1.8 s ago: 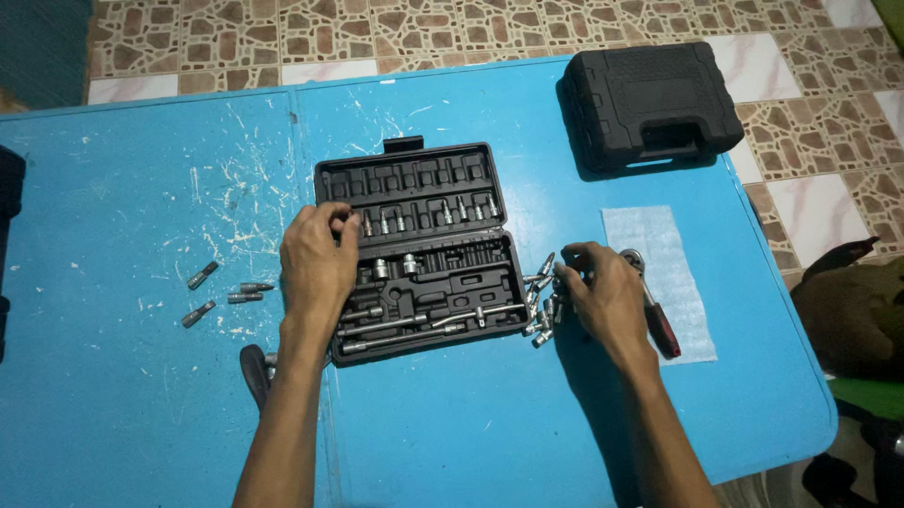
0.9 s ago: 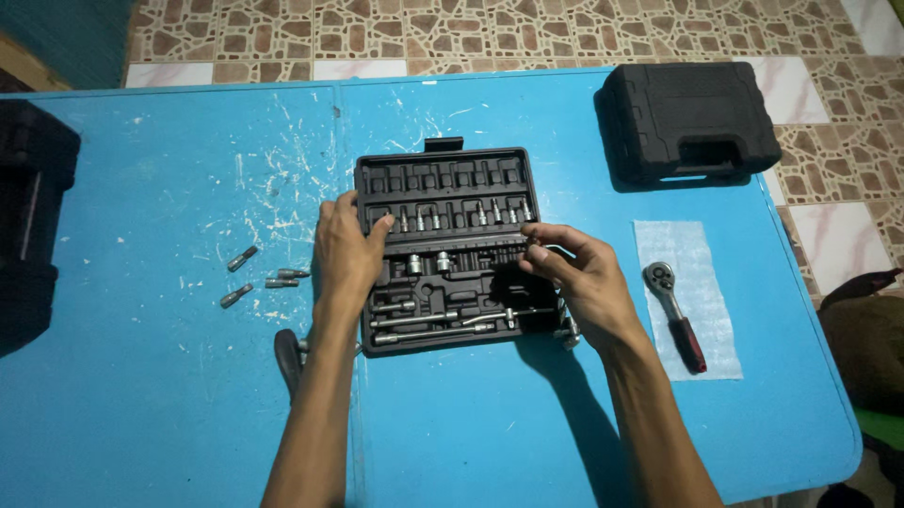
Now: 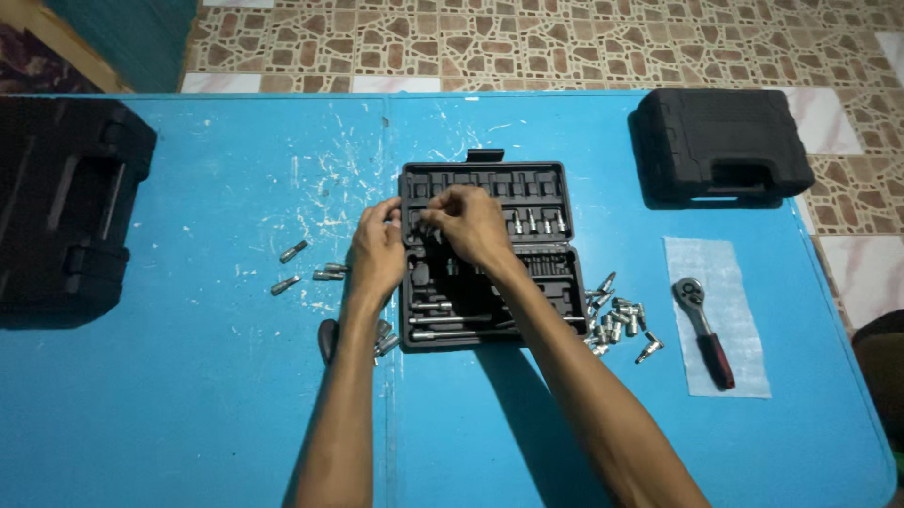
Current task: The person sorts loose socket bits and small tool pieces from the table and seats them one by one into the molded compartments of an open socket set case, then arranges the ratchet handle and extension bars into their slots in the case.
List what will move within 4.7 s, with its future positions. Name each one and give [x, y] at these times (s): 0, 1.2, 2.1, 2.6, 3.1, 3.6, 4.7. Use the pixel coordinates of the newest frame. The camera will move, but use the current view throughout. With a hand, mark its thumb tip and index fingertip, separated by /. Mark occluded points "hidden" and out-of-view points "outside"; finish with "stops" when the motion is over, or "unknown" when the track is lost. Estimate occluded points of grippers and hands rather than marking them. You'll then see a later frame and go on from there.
chrome bit socket: [422, 222] [416, 222] hidden hidden hidden [407, 234] [407, 234]
chrome bit socket: hidden [618, 276] [466, 202] [411, 183] [409, 188] [412, 188] [404, 194]
chrome bit socket: [336, 267] [336, 267] [336, 267] [336, 267] [336, 267] hidden [359, 269]
left hand: [396, 218]/[397, 200] [419, 229]/[415, 211] [414, 231]/[399, 197] [409, 227]/[394, 196] [404, 213]/[394, 195] [347, 227]/[338, 196] [348, 284]/[343, 272]
right hand: [426, 212]/[434, 210] [623, 265]/[632, 269] [467, 194]/[473, 202] [407, 179]/[423, 187] [411, 197]/[423, 194] [412, 199]/[431, 194] [406, 237]/[416, 233]

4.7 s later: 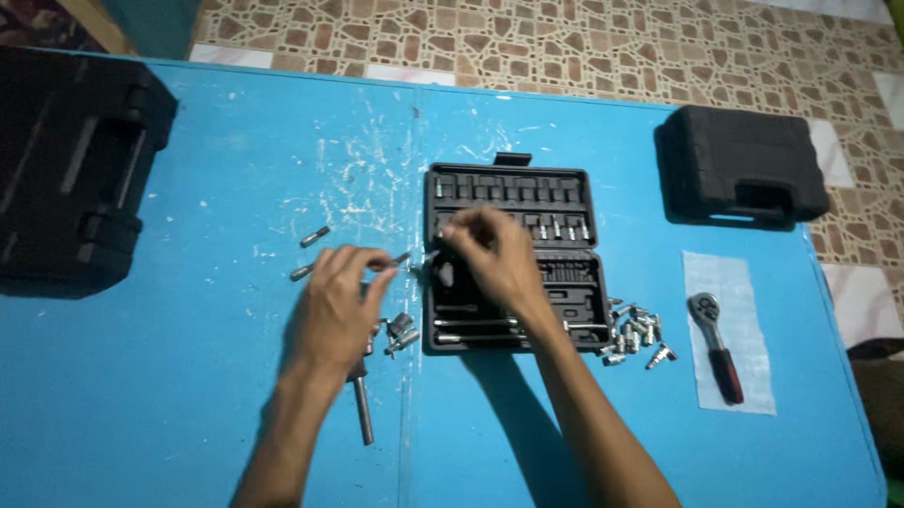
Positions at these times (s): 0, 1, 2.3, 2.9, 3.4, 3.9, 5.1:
chrome bit socket: [394, 261] [539, 220] [529, 229] [533, 226] hidden hidden hidden
chrome bit socket: [314, 236] [314, 236] [314, 236] [321, 233] [440, 235] [513, 237] [513, 232]
left hand: [390, 276]/[384, 264] [471, 273]/[456, 249] [448, 253]/[441, 240] [327, 248]/[316, 229] [450, 237]/[447, 226] [518, 250]/[503, 206] [485, 246]/[466, 218]
right hand: [449, 233]/[456, 230] [538, 225]/[549, 222] [530, 235]/[545, 236] [538, 227]/[550, 222] [541, 237]/[538, 233] [529, 242]/[520, 243] [514, 235]/[532, 232]

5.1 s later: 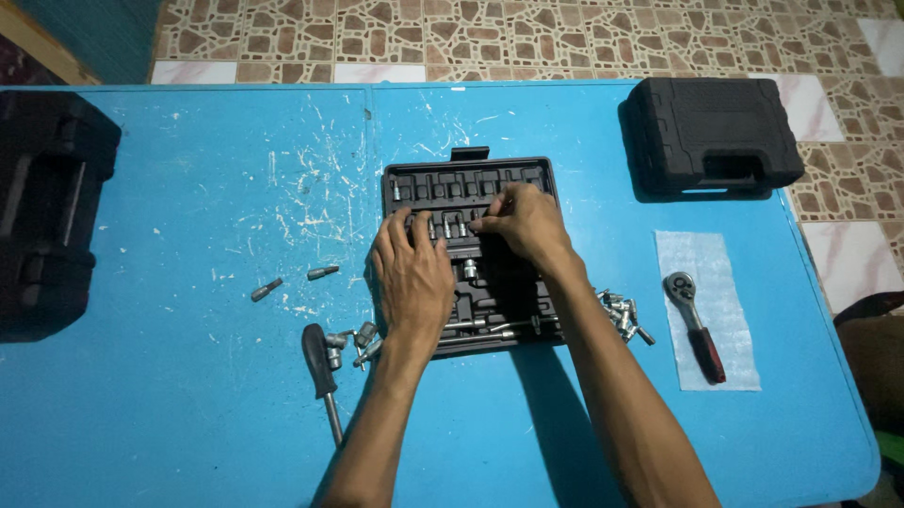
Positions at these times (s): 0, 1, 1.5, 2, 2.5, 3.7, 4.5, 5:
chrome bit socket: [322, 271] [322, 271] [322, 271] [345, 260] [455, 247] [549, 176] [545, 178] hidden
chrome bit socket: [266, 289] [266, 289] [266, 289] [266, 289] [266, 289] [266, 289] [267, 284] [464, 202]
left hand: [445, 244]/[423, 217] [439, 241]/[419, 214] [331, 280]/[322, 252] [348, 268]/[352, 257] [448, 248]/[443, 228] [403, 223]/[389, 206] [279, 291]/[271, 279] [469, 213]/[466, 196]
right hand: [476, 229]/[494, 224] [477, 216]/[498, 221] [475, 217]/[494, 223] [475, 214]/[492, 217] [465, 252]/[459, 239] [539, 179]/[565, 182] [538, 183]/[559, 184] [550, 175]/[562, 187]

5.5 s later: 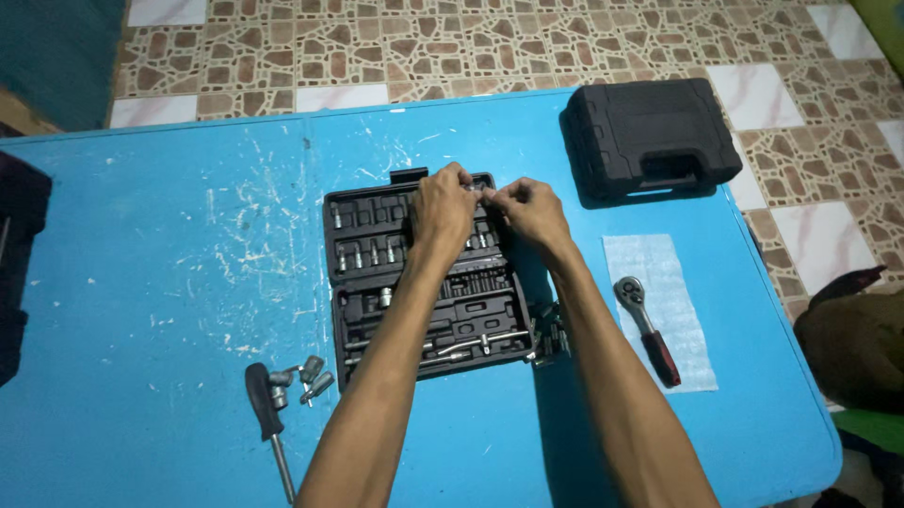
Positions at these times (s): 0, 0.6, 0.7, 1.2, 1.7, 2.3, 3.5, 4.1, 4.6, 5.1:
short chrome socket: hidden hidden hidden hidden hidden [561, 324] [539, 360] [519, 365] [493, 376] [493, 384]
short chrome socket: hidden hidden hidden hidden hidden [529, 344] hidden [483, 360] [442, 366] [444, 371]
left hand: [476, 190]/[467, 181] [467, 188]/[468, 181] [458, 191]/[457, 179] [304, 318]/[308, 303] [409, 348]/[406, 330] [530, 357]/[526, 340] [552, 384]/[541, 345] [475, 378]/[473, 350] [430, 371]/[444, 343] [439, 383]/[442, 355]
right hand: [488, 193]/[500, 204] [474, 208]/[508, 206] [472, 208]/[507, 208] [469, 206]/[506, 208] [539, 295]/[536, 268] [557, 334]/[565, 312] [547, 352]/[536, 340] [525, 353]/[496, 351] [502, 381]/[482, 355] [503, 378]/[482, 361]

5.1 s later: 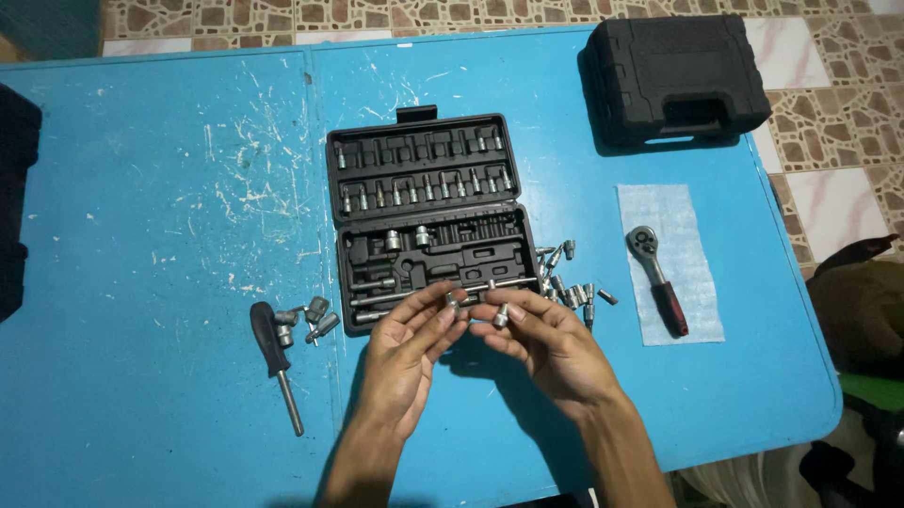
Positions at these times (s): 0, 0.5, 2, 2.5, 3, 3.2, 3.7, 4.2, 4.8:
short chrome socket: [501, 316] [500, 319] [502, 323] [502, 302] [495, 225] [486, 218] [484, 220] [490, 221] [496, 225]
short chrome socket: [452, 302] [455, 302] [477, 336] [447, 310] [457, 248] [458, 247] [463, 254] [470, 255] [460, 255]
left hand: [447, 313]/[451, 288] [458, 318]/[455, 283] [490, 357]/[486, 319] [462, 327]/[453, 292] [468, 261]/[460, 234] [468, 263]/[458, 233] [472, 269]/[464, 241] [476, 272]/[464, 243] [467, 268]/[459, 243]
right hand: [511, 309]/[491, 295] [517, 309]/[499, 306] [519, 308]/[507, 317] [512, 304]/[507, 295] [500, 223]/[505, 217] [489, 214]/[497, 209] [506, 244]/[505, 240] [485, 230]/[506, 226] [495, 224]/[500, 213]

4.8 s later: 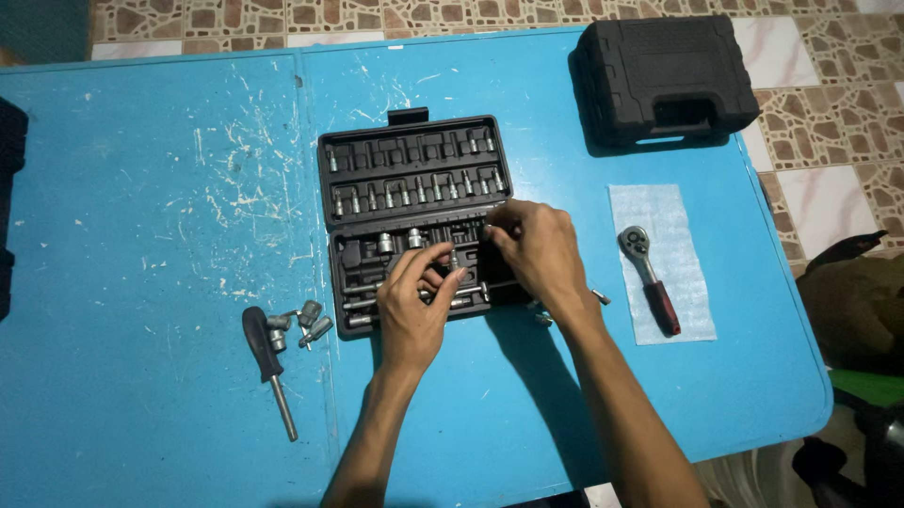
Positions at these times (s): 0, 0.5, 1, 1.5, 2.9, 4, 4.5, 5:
short chrome socket: [453, 260] [454, 260] [452, 261] [453, 261] [449, 260] [463, 276] [501, 229] [498, 228]
left hand: [461, 273]/[452, 248] [460, 275]/[451, 250] [460, 275]/[450, 251] [460, 274]/[451, 249] [456, 274]/[446, 249] [469, 298]/[462, 263] [459, 284]/[455, 259] [460, 282]/[454, 260]
right hand: [487, 229]/[493, 217] [496, 227]/[498, 216] [500, 240]/[488, 218] [477, 231]/[490, 216] [483, 245]/[486, 228] [469, 284]/[469, 275] [501, 231]/[510, 220] [495, 231]/[509, 223]

